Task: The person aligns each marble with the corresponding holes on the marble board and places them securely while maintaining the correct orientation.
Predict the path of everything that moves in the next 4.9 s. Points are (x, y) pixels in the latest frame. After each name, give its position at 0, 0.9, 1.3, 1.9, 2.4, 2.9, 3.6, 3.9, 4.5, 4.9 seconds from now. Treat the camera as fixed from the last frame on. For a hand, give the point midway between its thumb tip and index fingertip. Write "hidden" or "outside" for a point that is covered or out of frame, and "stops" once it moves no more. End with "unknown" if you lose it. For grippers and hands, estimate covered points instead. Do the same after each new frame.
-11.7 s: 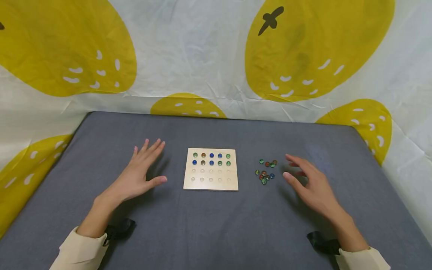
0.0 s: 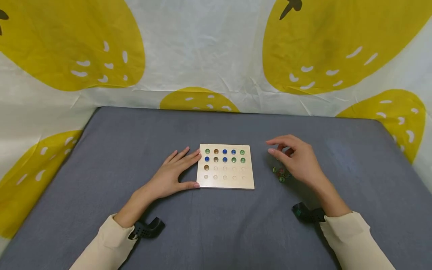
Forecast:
green glass marble: hidden (278, 157) (278, 158) (278, 159) (277, 159) (279, 157) (278, 154) (274, 154) (266, 156) (261, 158)
right hand: (273, 149) (282, 158) (281, 159) (280, 159) (281, 159) (282, 158) (282, 155) (278, 155) (270, 158) (264, 159)

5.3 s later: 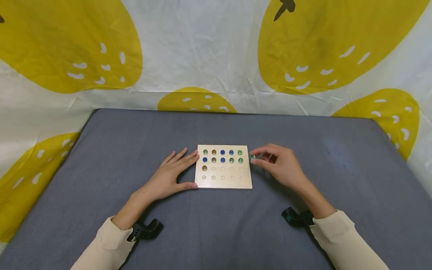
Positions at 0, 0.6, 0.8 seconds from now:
green glass marble: (253, 157) (240, 160) (234, 162)
right hand: (256, 159) (243, 162) (237, 164)

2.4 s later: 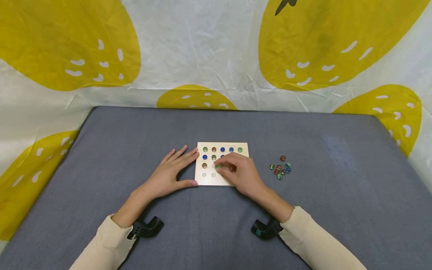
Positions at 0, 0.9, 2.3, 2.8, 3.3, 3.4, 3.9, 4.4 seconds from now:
right hand: (220, 167) (218, 167) (220, 166) (232, 163) (263, 155) (268, 155) (281, 160) (276, 167)

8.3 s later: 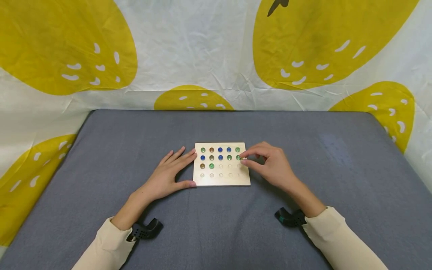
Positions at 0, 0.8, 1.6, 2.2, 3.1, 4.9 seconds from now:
yellow-green glass marble: (243, 159) (228, 157) (221, 166) stops
right hand: (246, 160) (230, 158) (224, 167) stops

